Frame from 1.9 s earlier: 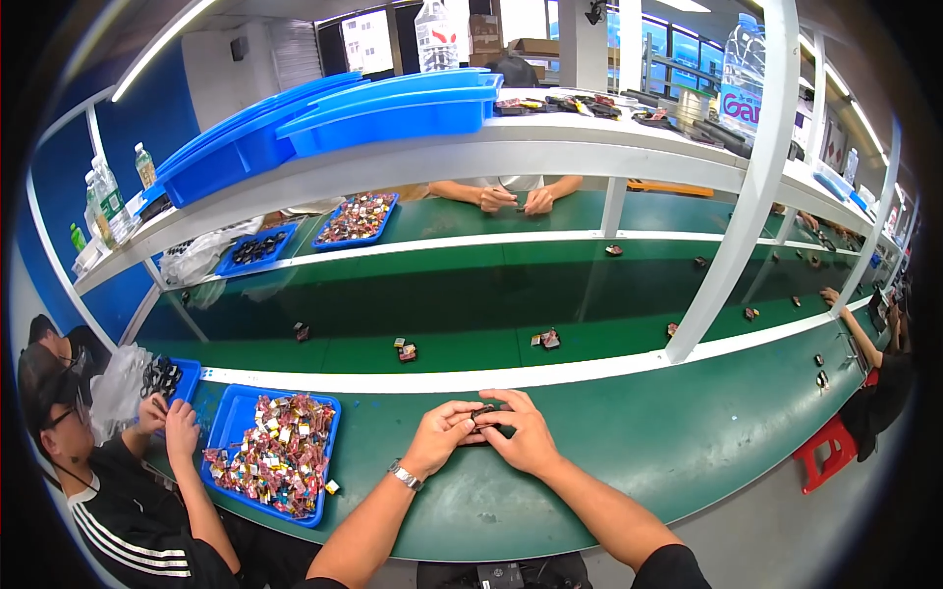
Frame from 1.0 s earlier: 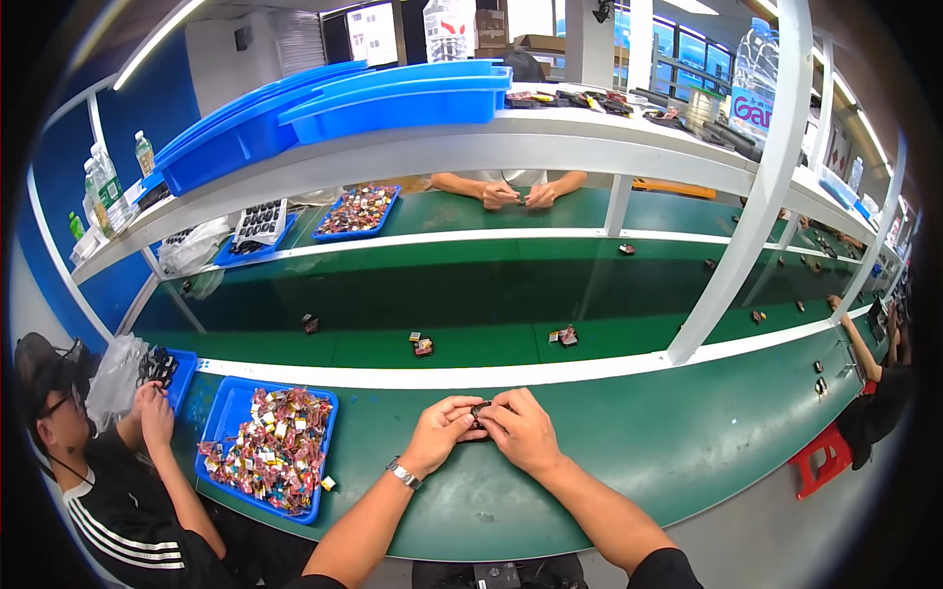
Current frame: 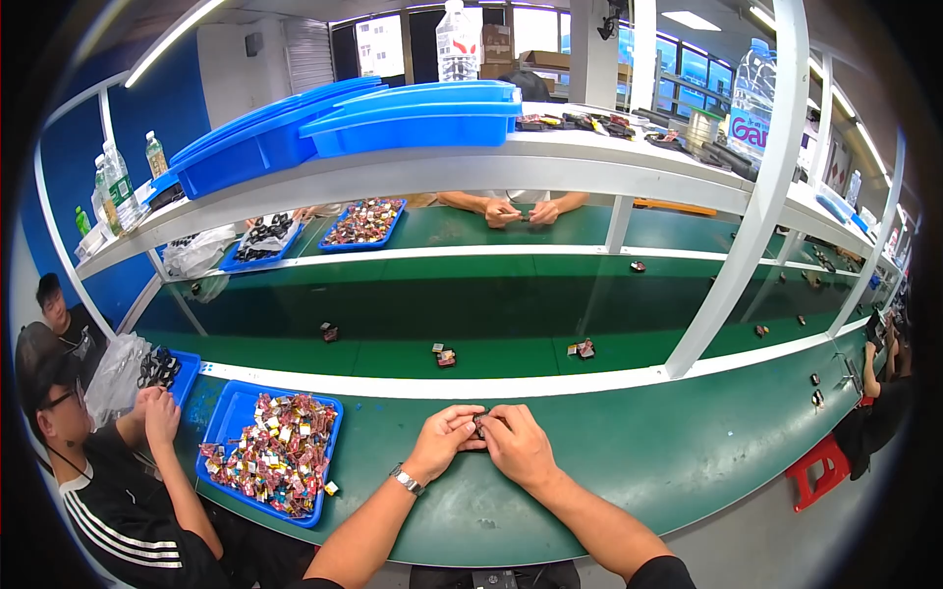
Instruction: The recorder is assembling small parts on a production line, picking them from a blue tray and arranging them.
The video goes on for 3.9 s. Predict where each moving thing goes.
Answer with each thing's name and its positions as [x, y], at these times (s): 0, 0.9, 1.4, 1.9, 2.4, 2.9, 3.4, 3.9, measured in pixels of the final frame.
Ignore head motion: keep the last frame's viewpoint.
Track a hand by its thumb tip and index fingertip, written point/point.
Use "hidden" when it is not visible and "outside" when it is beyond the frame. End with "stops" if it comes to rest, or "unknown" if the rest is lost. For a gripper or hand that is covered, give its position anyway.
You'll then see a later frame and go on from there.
small black housing with red circuit board: [480, 426] [490, 419] [580, 356] [583, 367] stops
small black housing with red circuit board: [584, 350] [584, 350] [584, 350] [621, 343] [506, 442] [465, 458] [479, 441] [487, 445]
right hand: [489, 430]/[488, 423] [485, 429]/[487, 423] [542, 370]/[549, 354] [608, 359]/[626, 346] [526, 420]/[534, 385] [502, 447]/[487, 426] [493, 438]/[491, 431] [493, 443]/[492, 438]

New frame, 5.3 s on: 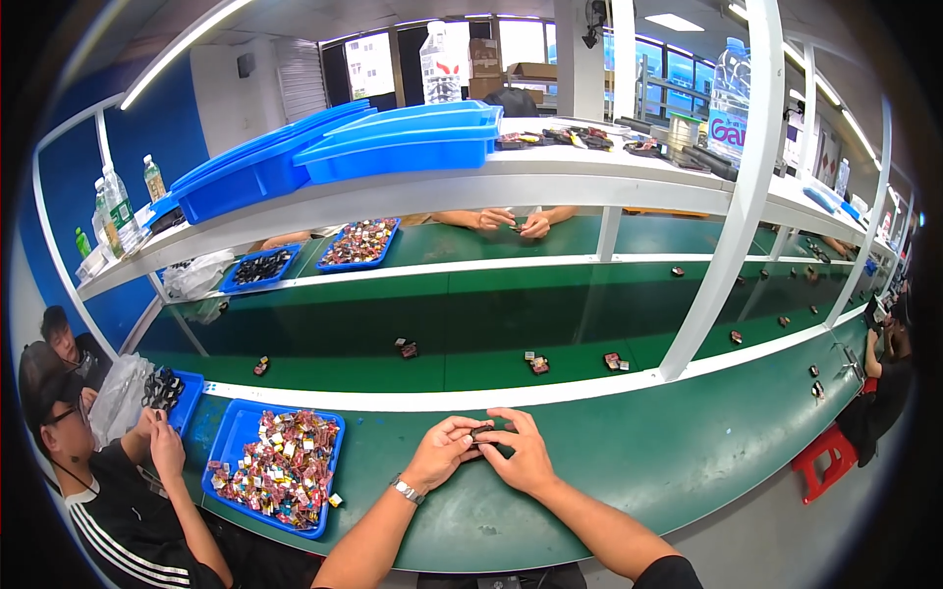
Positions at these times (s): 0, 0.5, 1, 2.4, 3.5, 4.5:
small black housing with red circuit board: [482, 434] [482, 431] [479, 433] [490, 406] [541, 372] [541, 372]
small black housing with red circuit board: [538, 364] [538, 364] [538, 364] [538, 364] [520, 403] [470, 434]
right hand: [486, 447]/[480, 435] [483, 450]/[479, 436] [488, 442]/[487, 432] [492, 416]/[494, 399] [529, 414]/[539, 375] [489, 440]/[484, 429]

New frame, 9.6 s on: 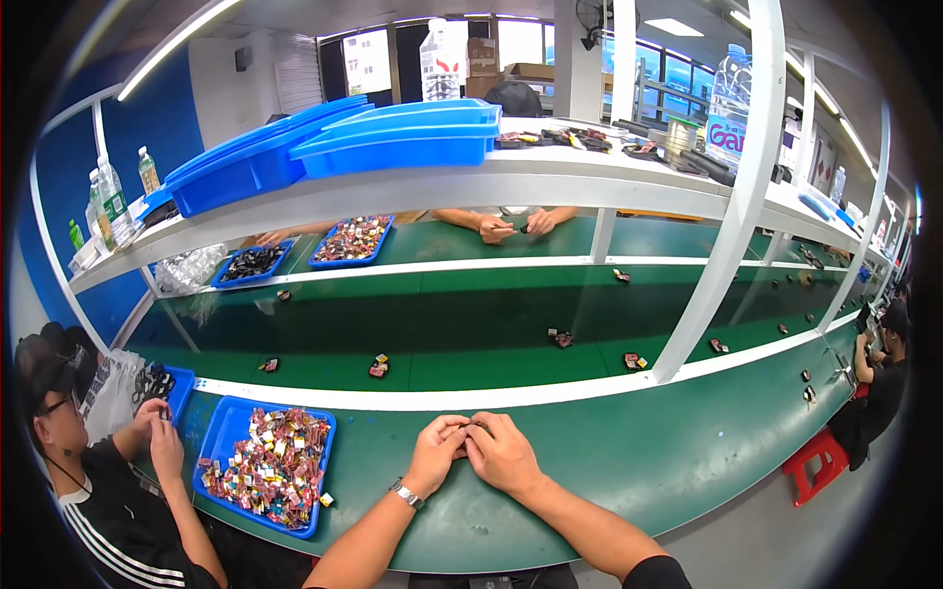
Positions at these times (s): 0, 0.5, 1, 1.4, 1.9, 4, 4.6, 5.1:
small black housing with red circuit board: [467, 431] [469, 443] [559, 354] stops
small black housing with red circuit board: [563, 339] [563, 339] [578, 339] [587, 339] [501, 437] [476, 435] stops
left hand: [463, 430]/[467, 422] [457, 427]/[461, 417] [463, 438]/[470, 427] [463, 439]/[470, 433] [464, 420]/[483, 435] [468, 432]/[479, 421] stops
right hand: [471, 443]/[470, 430] [463, 445]/[463, 423] [544, 350]/[562, 330] [578, 348]/[601, 331] [506, 444]/[511, 402] [481, 443]/[478, 434] stops

